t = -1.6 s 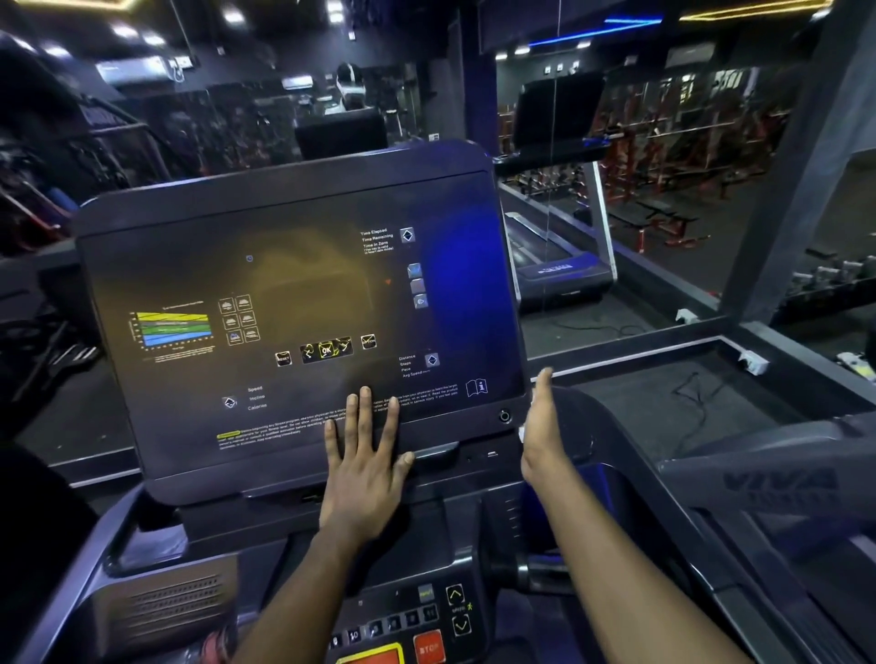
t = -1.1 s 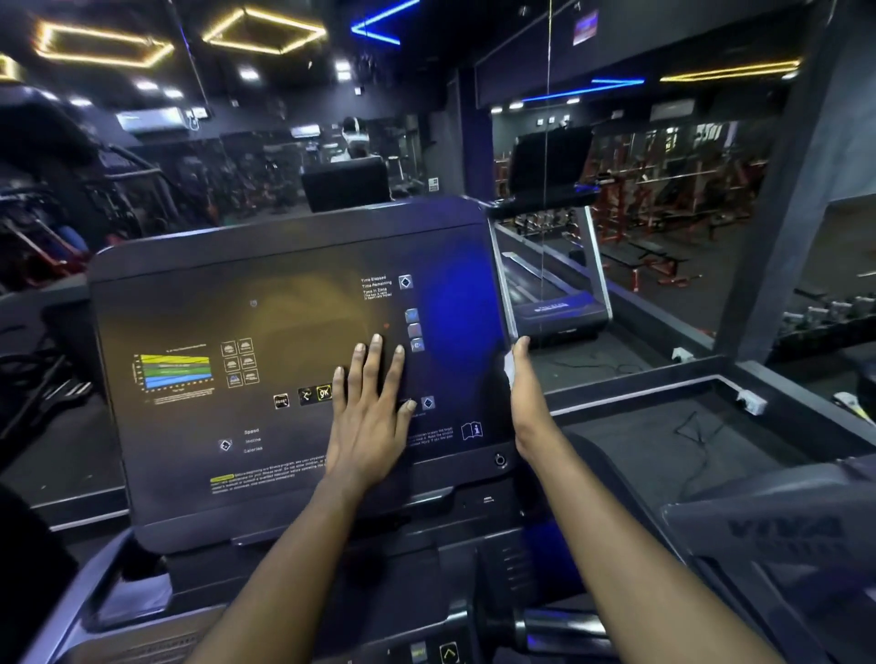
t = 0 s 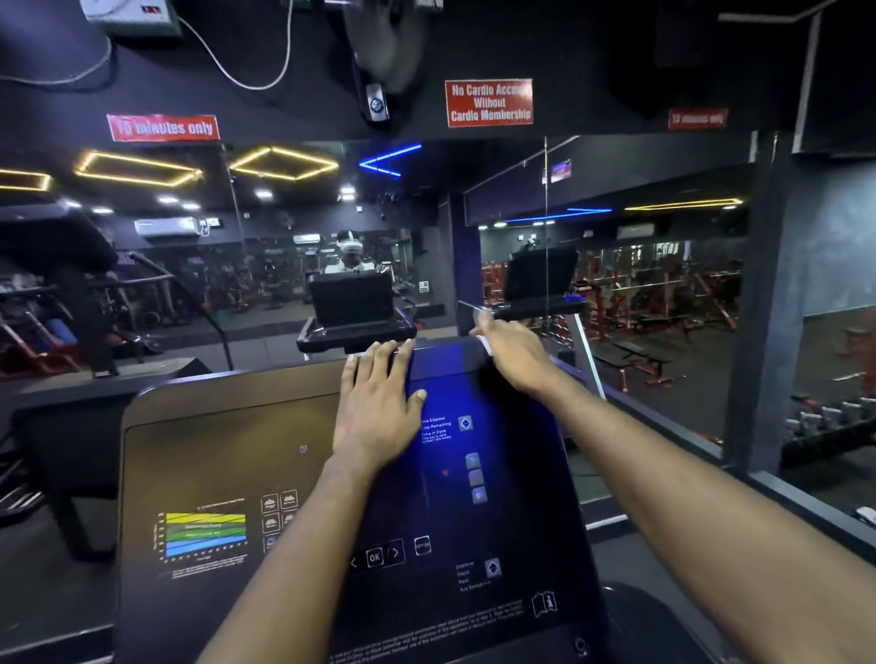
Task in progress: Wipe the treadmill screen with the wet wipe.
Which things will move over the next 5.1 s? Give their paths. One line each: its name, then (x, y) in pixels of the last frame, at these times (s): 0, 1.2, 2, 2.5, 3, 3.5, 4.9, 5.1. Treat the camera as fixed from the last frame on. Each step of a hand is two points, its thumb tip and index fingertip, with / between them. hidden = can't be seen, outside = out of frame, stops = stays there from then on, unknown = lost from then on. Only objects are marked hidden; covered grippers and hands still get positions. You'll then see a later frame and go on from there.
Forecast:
white wet wipe: (485, 344) hidden (340, 365) (334, 362) (357, 362) (363, 351) (122, 416) (117, 432)
left hand: (419, 383)/(403, 333) (342, 377)/(328, 340) (293, 353)/(305, 335) (314, 363)/(322, 364) (351, 387)/(354, 346) (354, 347)/(355, 359) (107, 429)/(133, 415) (103, 441)/(132, 430)
right hand: (496, 309)/(482, 326) (426, 341)/(443, 356) (353, 319)/(349, 312) (405, 331)/(407, 359) (409, 326)/(409, 359) (403, 328)/(408, 351) (195, 366)/(202, 393) (194, 365)/(201, 392)

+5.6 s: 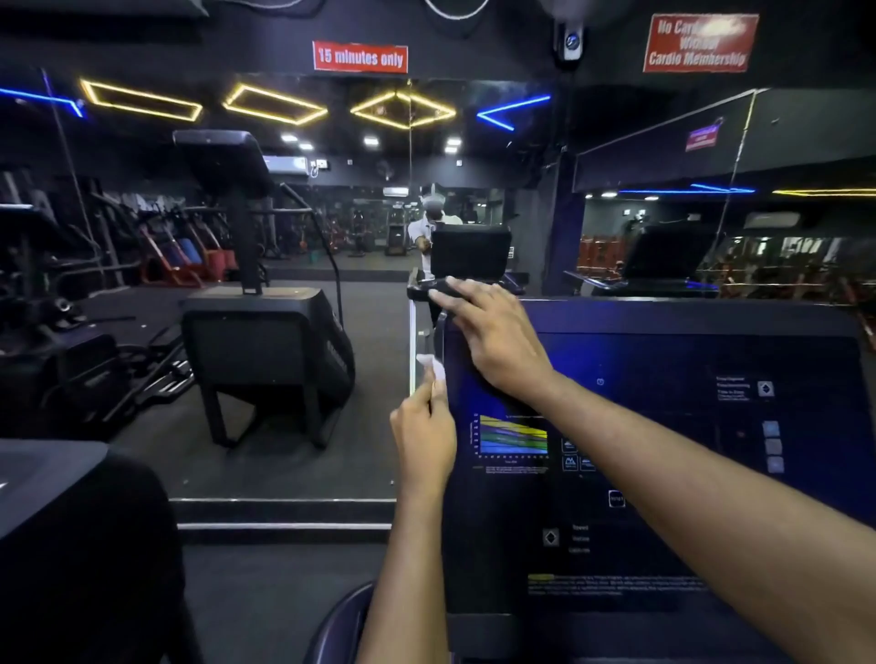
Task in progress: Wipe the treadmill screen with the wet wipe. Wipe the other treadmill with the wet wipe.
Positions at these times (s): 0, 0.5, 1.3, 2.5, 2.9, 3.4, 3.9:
white wet wipe: (434, 368) (431, 407) (431, 557) outside outside outside outside
left hand: (433, 380)/(440, 365) (431, 423)/(432, 399) (430, 577)/(430, 547) outside outside outside outside
right hand: (457, 317)/(437, 295) (436, 365)/(428, 349) (456, 457)/(428, 420) (571, 651)/(548, 646) outside outside outside

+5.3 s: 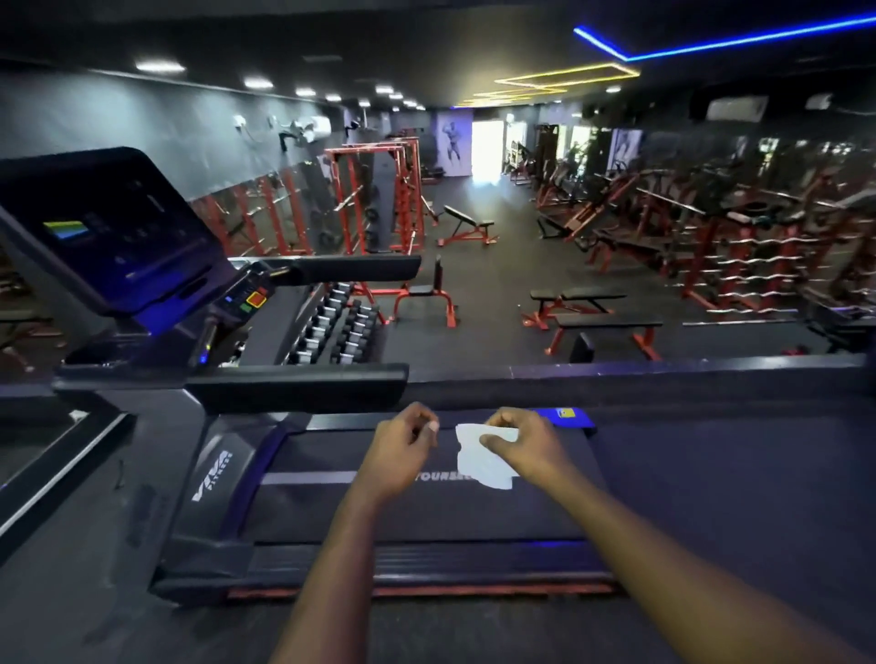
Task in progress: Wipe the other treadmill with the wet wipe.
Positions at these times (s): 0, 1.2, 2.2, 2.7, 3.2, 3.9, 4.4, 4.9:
white wet wipe: (485, 455) (365, 318) (368, 357) (361, 353) (358, 355) (335, 353) (317, 358) (321, 357)
left hand: (430, 424)/(434, 430) (331, 332)/(334, 335) (418, 378)/(405, 387) (417, 383)/(403, 387) (396, 375)/(386, 383) (381, 376)/(394, 376) (350, 371)/(361, 382) (345, 370)/(358, 381)
right hand: (485, 442)/(488, 443) (362, 320)/(363, 317) (394, 360)/(372, 367) (388, 353)/(366, 368) (381, 354)/(356, 370) (358, 353)/(332, 371) (337, 357)/(319, 374) (347, 357)/(321, 371)

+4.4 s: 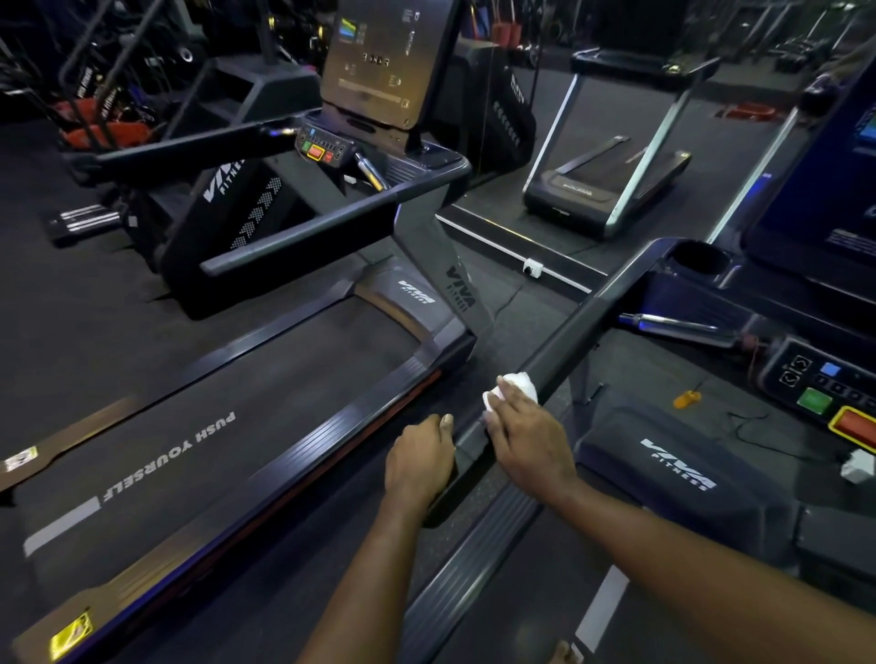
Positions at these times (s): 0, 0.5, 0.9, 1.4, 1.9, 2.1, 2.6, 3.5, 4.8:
white wet wipe: (511, 390) (508, 395) (513, 386) (556, 352) (545, 355) (578, 327) (573, 324) (581, 313) hidden
left hand: (448, 412)/(447, 440) (455, 408)/(452, 440) (455, 411)/(452, 441) (456, 413)/(455, 445) (496, 373)/(491, 395) (526, 357)/(517, 381) stops
right hand: (490, 409)/(490, 392) (486, 428)/(488, 391) (499, 419)/(500, 384) (535, 370)/(541, 349) (527, 382)/(526, 351) (564, 345)/(563, 325) (551, 340)/(549, 327) (560, 327)/(565, 313) (611, 310)/(582, 319)

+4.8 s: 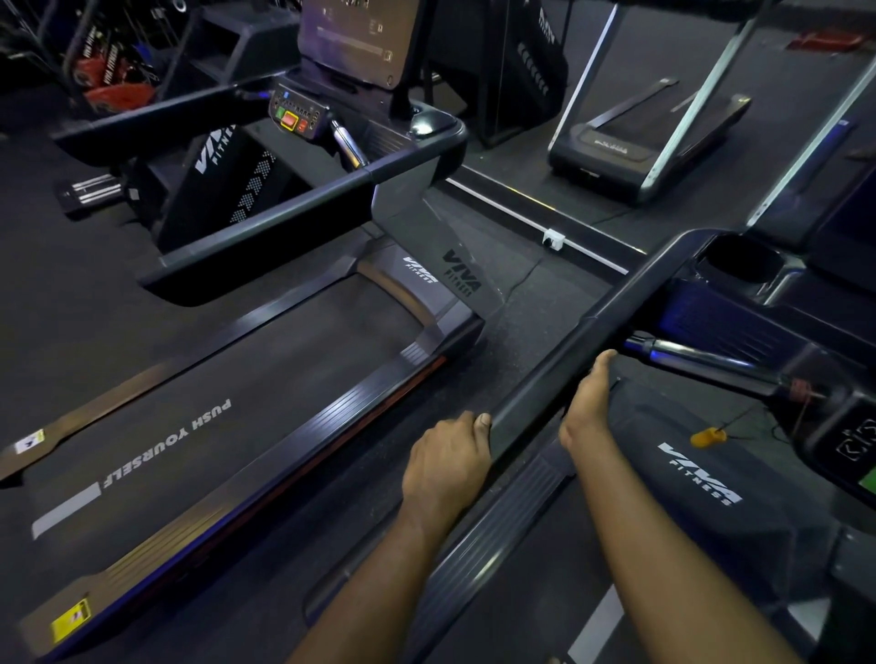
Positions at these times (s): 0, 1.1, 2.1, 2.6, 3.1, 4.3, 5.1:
white wet wipe: hidden (562, 384) (574, 386) (559, 407) (543, 427) (516, 457) (438, 539)
left hand: (487, 411)/(484, 437) (486, 410)/(483, 437) (478, 430)/(472, 455) (451, 463)/(451, 462) (452, 459)/(456, 457) (416, 506)/(434, 460) (379, 541)/(401, 494)
right hand: (610, 345)/(577, 345) (582, 374)/(576, 369) (584, 377)/(583, 373) (552, 409)/(540, 403) (549, 420)/(533, 408) (529, 464)/(523, 432) (430, 547)/(459, 507)

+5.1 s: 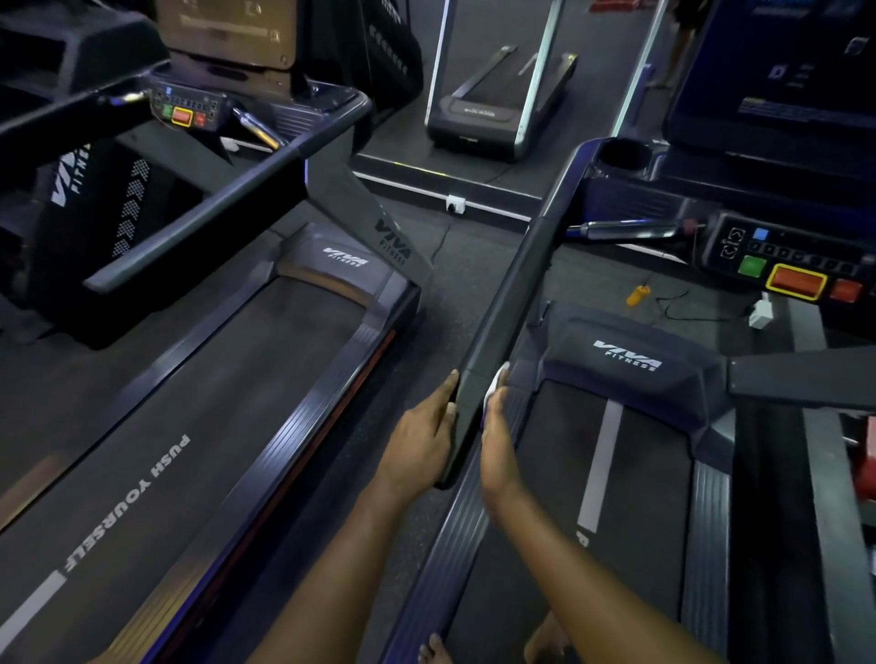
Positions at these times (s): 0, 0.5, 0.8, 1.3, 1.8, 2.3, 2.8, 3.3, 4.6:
white wet wipe: (495, 386) (487, 409) (472, 445) (476, 436) (441, 407) (416, 434) (415, 426) (433, 394) (432, 393)
left hand: (453, 402)/(454, 368) (439, 416)/(448, 381) (439, 416)/(450, 382) (432, 417)/(448, 387) (432, 411)/(435, 397) (432, 463)/(426, 423) (397, 439)/(430, 426) (423, 394)/(457, 401) (426, 410)/(447, 393)
right hand: (497, 384)/(499, 366) (468, 420)/(481, 399) (461, 467)/(478, 434) (460, 440)/(460, 428) (452, 389)/(458, 376) (463, 369)/(503, 354) (467, 371)/(509, 355) (472, 371)/(510, 354) (479, 379)/(505, 357)

